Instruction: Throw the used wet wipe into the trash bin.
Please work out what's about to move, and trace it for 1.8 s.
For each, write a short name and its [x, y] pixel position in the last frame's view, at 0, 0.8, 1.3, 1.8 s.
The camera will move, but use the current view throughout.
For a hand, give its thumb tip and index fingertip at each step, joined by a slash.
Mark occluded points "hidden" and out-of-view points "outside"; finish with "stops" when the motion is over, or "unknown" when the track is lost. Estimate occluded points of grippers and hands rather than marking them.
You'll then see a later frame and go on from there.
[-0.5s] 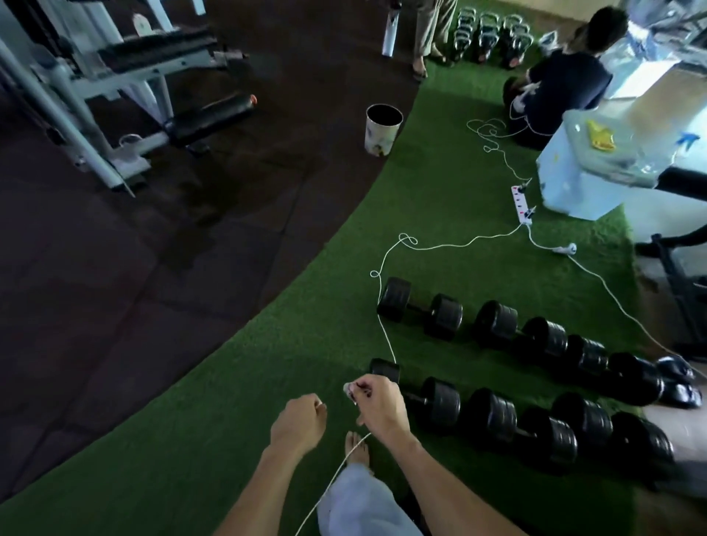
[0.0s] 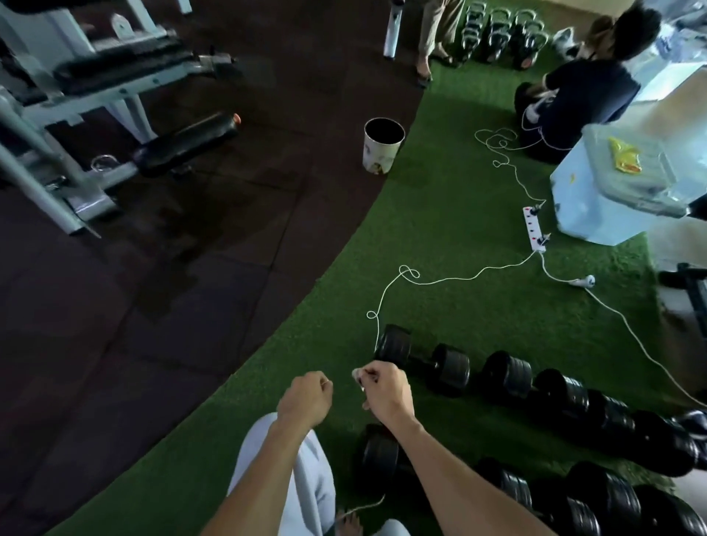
crumpled used wet wipe: [360, 377] [375, 153] [405, 85] [395, 99]
left hand: [327, 384]/[328, 392] [356, 153]/[356, 161] [388, 81]/[390, 87] [386, 94]/[385, 99]
right hand: [364, 373]/[356, 379] [375, 150]/[372, 156] [405, 83]/[403, 87] [395, 97]/[393, 101]

